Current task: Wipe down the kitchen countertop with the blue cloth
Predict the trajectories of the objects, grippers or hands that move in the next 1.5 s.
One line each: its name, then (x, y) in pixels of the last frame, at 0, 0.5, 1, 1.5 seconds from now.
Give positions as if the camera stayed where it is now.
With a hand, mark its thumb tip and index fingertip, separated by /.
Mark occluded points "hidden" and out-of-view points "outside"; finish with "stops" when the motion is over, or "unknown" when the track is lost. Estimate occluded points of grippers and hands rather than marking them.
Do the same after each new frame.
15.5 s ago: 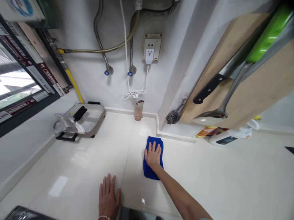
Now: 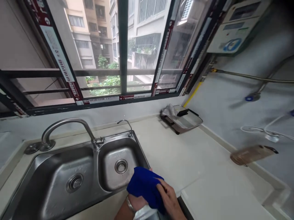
blue cloth: (146, 187) (138, 182) (153, 176) (168, 161)
right hand: (157, 183)/(151, 178) (155, 167)/(152, 167) (173, 166)/(169, 166) (190, 167)/(185, 170)

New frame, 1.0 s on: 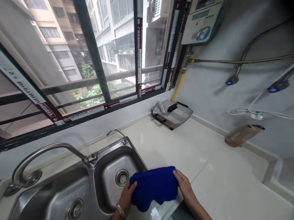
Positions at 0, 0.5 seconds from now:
blue cloth: (154, 186) (167, 165)
left hand: (138, 181)/(140, 180) (155, 169)/(153, 168)
right hand: (173, 170)/(169, 169) (189, 166)/(185, 170)

